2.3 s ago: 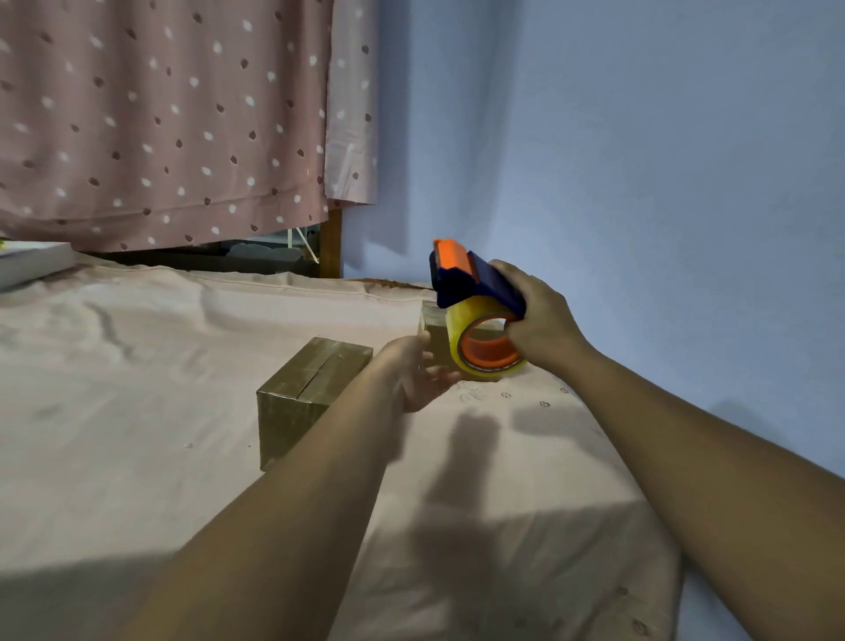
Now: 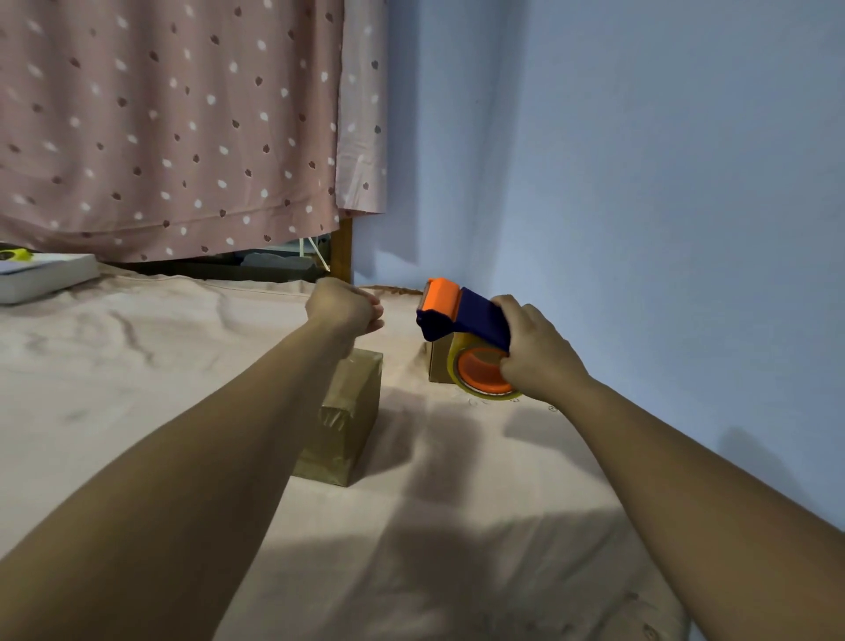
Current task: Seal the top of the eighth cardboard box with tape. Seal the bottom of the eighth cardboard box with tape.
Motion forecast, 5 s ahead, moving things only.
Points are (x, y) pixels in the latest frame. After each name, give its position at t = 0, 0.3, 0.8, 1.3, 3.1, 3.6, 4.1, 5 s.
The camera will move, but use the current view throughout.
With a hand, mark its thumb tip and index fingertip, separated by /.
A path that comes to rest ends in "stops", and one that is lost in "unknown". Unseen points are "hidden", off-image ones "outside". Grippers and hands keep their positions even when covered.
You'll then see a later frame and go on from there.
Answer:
orange and blue tape dispenser: (470, 338) (476, 332) (470, 356) (470, 347) (479, 371) (452, 386) (447, 405) (440, 406)
left hand: (373, 311)/(376, 304) (348, 322)/(352, 312) (349, 299)/(344, 287) (332, 313)/(311, 288) (487, 401)/(492, 379) (431, 431)/(434, 446) (422, 440)/(427, 444) (420, 429)/(422, 451)
right hand: (502, 350)/(488, 303) (499, 355)/(488, 307) (493, 363)/(483, 318) (490, 361)/(480, 319) (478, 387)/(477, 379) (437, 404)/(436, 368) (428, 420)/(414, 396) (432, 406)/(429, 407)

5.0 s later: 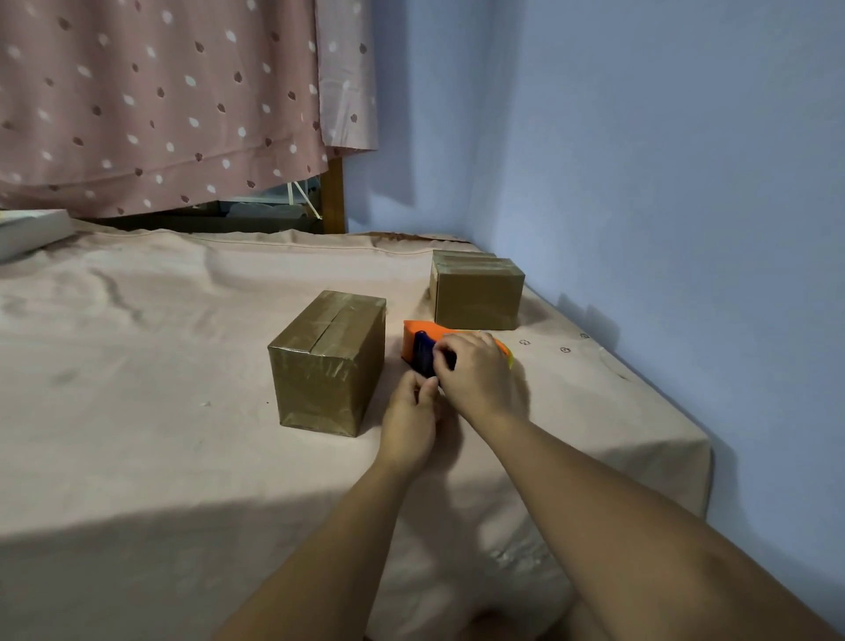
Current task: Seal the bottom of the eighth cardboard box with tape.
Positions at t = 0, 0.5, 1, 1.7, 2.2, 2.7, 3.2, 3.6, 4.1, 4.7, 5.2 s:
orange and blue tape dispenser: (449, 352) (471, 352) stops
small brown cardboard box: (329, 362) (326, 363) (331, 364) (331, 366) (340, 366) (339, 366) (340, 366) (341, 366) (342, 364) (333, 365) (316, 311)
left hand: (430, 376)/(433, 398) (430, 392)/(443, 379) (436, 430)/(443, 413) (297, 262)/(285, 247) (331, 293)/(337, 279) (315, 292)/(335, 286) (304, 298)/(325, 289) (327, 287)/(331, 299) (316, 291)/(315, 284) (373, 382)/(380, 307) (269, 271)/(276, 260)
right hand: (441, 352)/(437, 353) (349, 295)/(388, 277) (339, 307)/(371, 285) (357, 315)/(363, 285) (341, 307)/(343, 289) (343, 292)/(343, 291) (357, 295)/(355, 300) (357, 293)/(356, 314) (363, 294)/(362, 313) (390, 291)/(370, 295) (378, 285)/(386, 272)

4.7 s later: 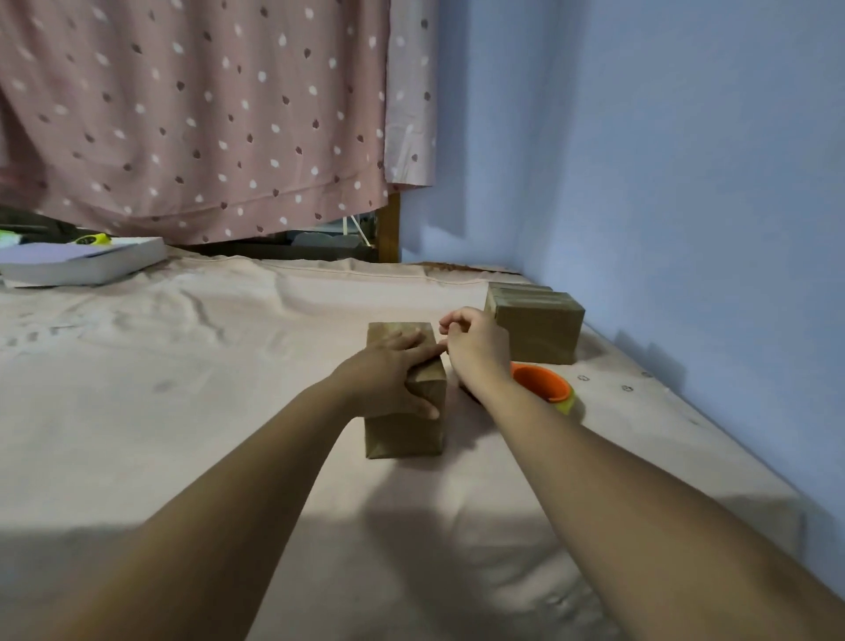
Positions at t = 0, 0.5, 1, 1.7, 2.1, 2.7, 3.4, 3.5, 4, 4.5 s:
orange and blue tape dispenser: (531, 387) (531, 387) (531, 387) (531, 387) (531, 387) (531, 387) (510, 389) (509, 386) (511, 383) (416, 365)
small brown cardboard box: (404, 390) (398, 336) (400, 356) (370, 348) (366, 310) (409, 303) (373, 291) (365, 295) (388, 307) (349, 279)
left hand: (439, 409)/(446, 336) (355, 300)/(359, 290) (327, 348)/(361, 362) (379, 368)/(307, 345) (405, 370)/(299, 291) (336, 301)/(352, 294) (364, 307)/(328, 316) (363, 303)/(336, 321) (395, 321)/(363, 325) (374, 303)/(299, 284)
right hand: (457, 321)/(438, 325) (452, 316)/(456, 304) (410, 360)/(406, 318) (385, 376)/(406, 315) (371, 363)/(428, 287) (421, 332)/(439, 298) (509, 369)/(522, 364) (488, 394)/(520, 376) (481, 382)/(503, 367) (398, 371)/(395, 340)

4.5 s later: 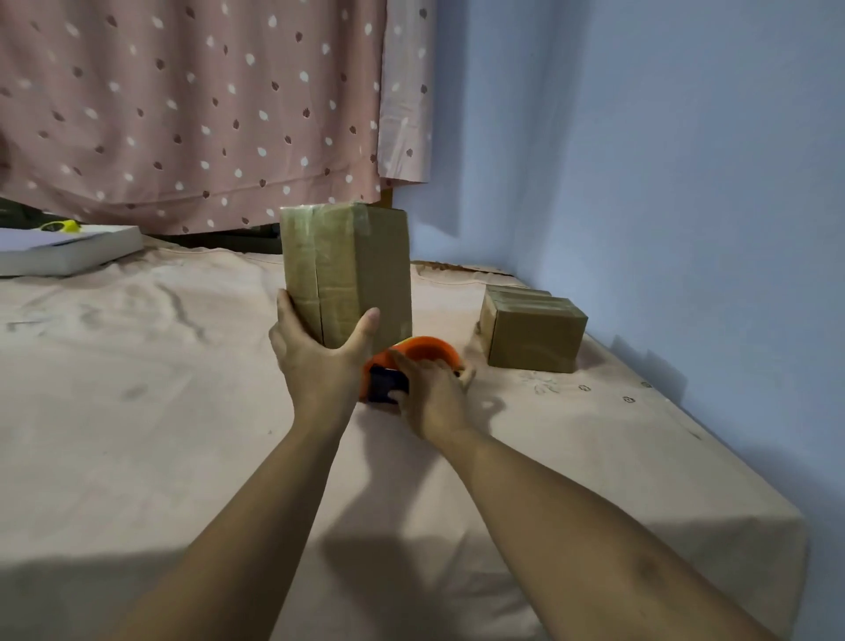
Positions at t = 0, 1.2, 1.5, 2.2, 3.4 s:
orange and blue tape dispenser: (412, 371) (324, 383) stops
small brown cardboard box: (346, 282) (434, 290) (464, 301) (498, 324) (546, 358)
left hand: (374, 308)/(290, 285) (453, 317)/(375, 281) (489, 342)/(398, 276) (514, 356)/(469, 284) (517, 352)/(494, 316)
right hand: (395, 379)/(391, 345) (549, 250)/(543, 234) (489, 229)/(480, 205) (574, 286)/(555, 278) (588, 342)/(592, 328)

